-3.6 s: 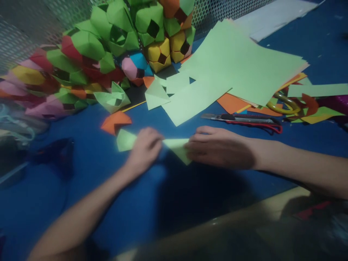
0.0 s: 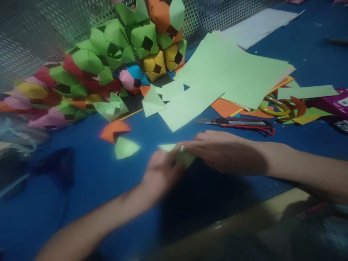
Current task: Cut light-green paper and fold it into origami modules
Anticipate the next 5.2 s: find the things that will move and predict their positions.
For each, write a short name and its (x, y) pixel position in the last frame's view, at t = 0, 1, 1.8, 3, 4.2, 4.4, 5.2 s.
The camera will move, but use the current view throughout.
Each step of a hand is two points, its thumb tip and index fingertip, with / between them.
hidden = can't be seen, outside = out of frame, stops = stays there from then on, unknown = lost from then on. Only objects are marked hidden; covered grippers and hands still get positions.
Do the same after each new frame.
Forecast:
light-green paper square: (183, 154) (183, 153) (177, 140) (182, 150) (184, 156) (181, 150) (177, 147)
left hand: (180, 164)/(180, 156) (178, 165)/(168, 161) (162, 144)/(163, 147) (167, 149)/(166, 132) (167, 154)/(174, 145) (166, 149)/(167, 142) (170, 151)/(166, 140)
right hand: (197, 159)/(192, 156) (215, 150)/(217, 158) (199, 128)/(188, 115) (192, 141)/(178, 132) (197, 142)/(193, 147) (192, 137)/(184, 137) (190, 137)/(180, 131)

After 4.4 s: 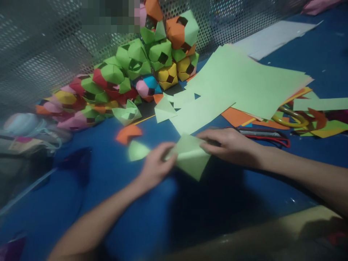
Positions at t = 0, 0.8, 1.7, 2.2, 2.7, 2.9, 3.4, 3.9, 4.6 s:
light-green paper square: (191, 155) (187, 153) (185, 154) (192, 160) (196, 171) (196, 171) (192, 167) (188, 151) (190, 157)
left hand: (176, 153)/(177, 147) (181, 155)/(177, 145) (177, 151)/(173, 140) (178, 157)/(182, 152) (187, 171)/(194, 168) (184, 175)/(192, 169) (174, 177)/(179, 178) (170, 160)/(170, 165) (175, 156)/(176, 144)
right hand: (202, 143)/(194, 143) (201, 144)/(191, 137) (200, 145)/(194, 136) (201, 148)/(191, 142) (201, 156)/(192, 160) (199, 160)/(191, 162) (210, 152)/(211, 161) (202, 146)/(214, 152) (203, 151)/(207, 157)

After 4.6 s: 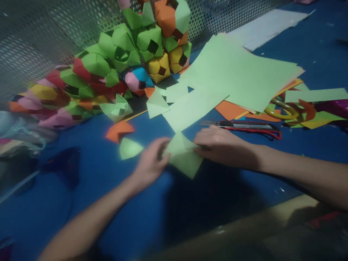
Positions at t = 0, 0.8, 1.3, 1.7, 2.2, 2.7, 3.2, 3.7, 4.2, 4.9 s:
light-green paper square: (184, 154) (188, 163) (188, 157) (183, 151) (189, 159) (182, 155) (182, 163) (183, 161) (183, 155) (182, 157)
left hand: (168, 152)/(170, 140) (169, 160)/(184, 151) (169, 160)/(176, 149) (171, 152)/(166, 142) (170, 150)/(170, 138) (167, 150)/(171, 142) (167, 157)/(177, 149) (165, 156)/(174, 146) (165, 146)/(158, 132) (175, 151)/(172, 142)
right hand: (196, 147)/(201, 153) (201, 151)/(186, 152) unknown

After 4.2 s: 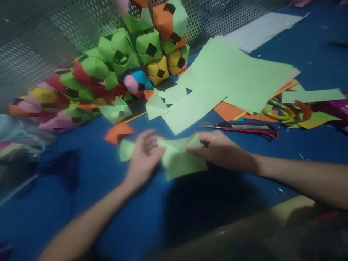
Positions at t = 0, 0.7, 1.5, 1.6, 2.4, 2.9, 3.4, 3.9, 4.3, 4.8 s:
light-green paper square: (182, 157) (181, 158) (181, 159) (182, 160) (189, 170) (186, 169) (184, 166) (185, 166) (184, 160) (182, 163)
left hand: (164, 148)/(157, 133) (174, 153)/(171, 143) (173, 153)/(171, 145) (173, 152)/(172, 145) (180, 159)/(184, 164) (179, 157)/(182, 162) (177, 155)/(180, 155) (179, 156)/(181, 158) (177, 155)/(180, 149) (180, 154)/(178, 159)
right hand: (188, 148)/(190, 153) (186, 147)/(189, 152) (186, 145)/(193, 151) (185, 146)/(196, 149) (186, 152)/(191, 156) (184, 163)/(186, 160) (191, 154)/(188, 158) (187, 154)/(187, 158) (187, 148)/(188, 152) (183, 153)/(186, 155)

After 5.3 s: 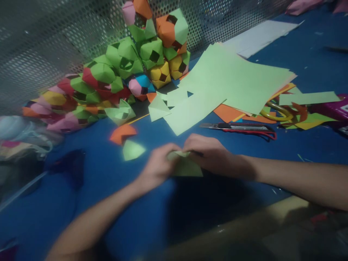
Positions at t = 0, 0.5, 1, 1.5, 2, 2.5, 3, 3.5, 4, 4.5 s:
light-green paper square: (184, 165) (184, 165) (182, 164) (182, 163) (186, 158) (185, 156) (184, 159) (182, 162) (183, 159) (181, 154)
left hand: (181, 155)/(183, 158) (178, 156)/(186, 156) (174, 154)/(183, 157) (182, 153)/(185, 153) (183, 155)/(185, 147) (174, 150)/(181, 146) (180, 151)/(183, 149) (181, 151)/(181, 154) (179, 150)/(184, 147) (176, 148)/(179, 145)
right hand: (186, 152)/(184, 158) (190, 153)/(185, 159) (190, 157)/(186, 160) (188, 158)/(184, 159) (186, 148)/(186, 150) (187, 147)/(187, 151) (188, 151)/(186, 154) (184, 154)/(182, 154) (186, 148)/(186, 152) (187, 138)/(186, 146)

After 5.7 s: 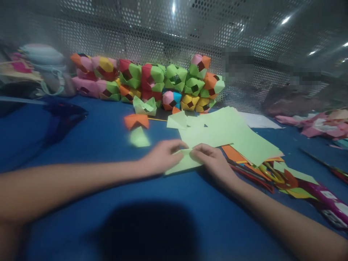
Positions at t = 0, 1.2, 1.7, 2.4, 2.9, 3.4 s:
light-green paper square: (185, 162) (177, 159) (177, 160) (176, 152) (179, 164) (181, 166)
left hand: (182, 154)/(188, 152) (176, 151)/(181, 151) (179, 153)/(178, 151) (171, 145)/(169, 145) (177, 152)/(172, 151) (183, 155)/(181, 154)
right hand: (191, 152)/(191, 157) (182, 147)/(181, 152) (183, 148)/(183, 153) (183, 148)/(180, 149) (185, 147)/(181, 144) (185, 148)/(182, 152)

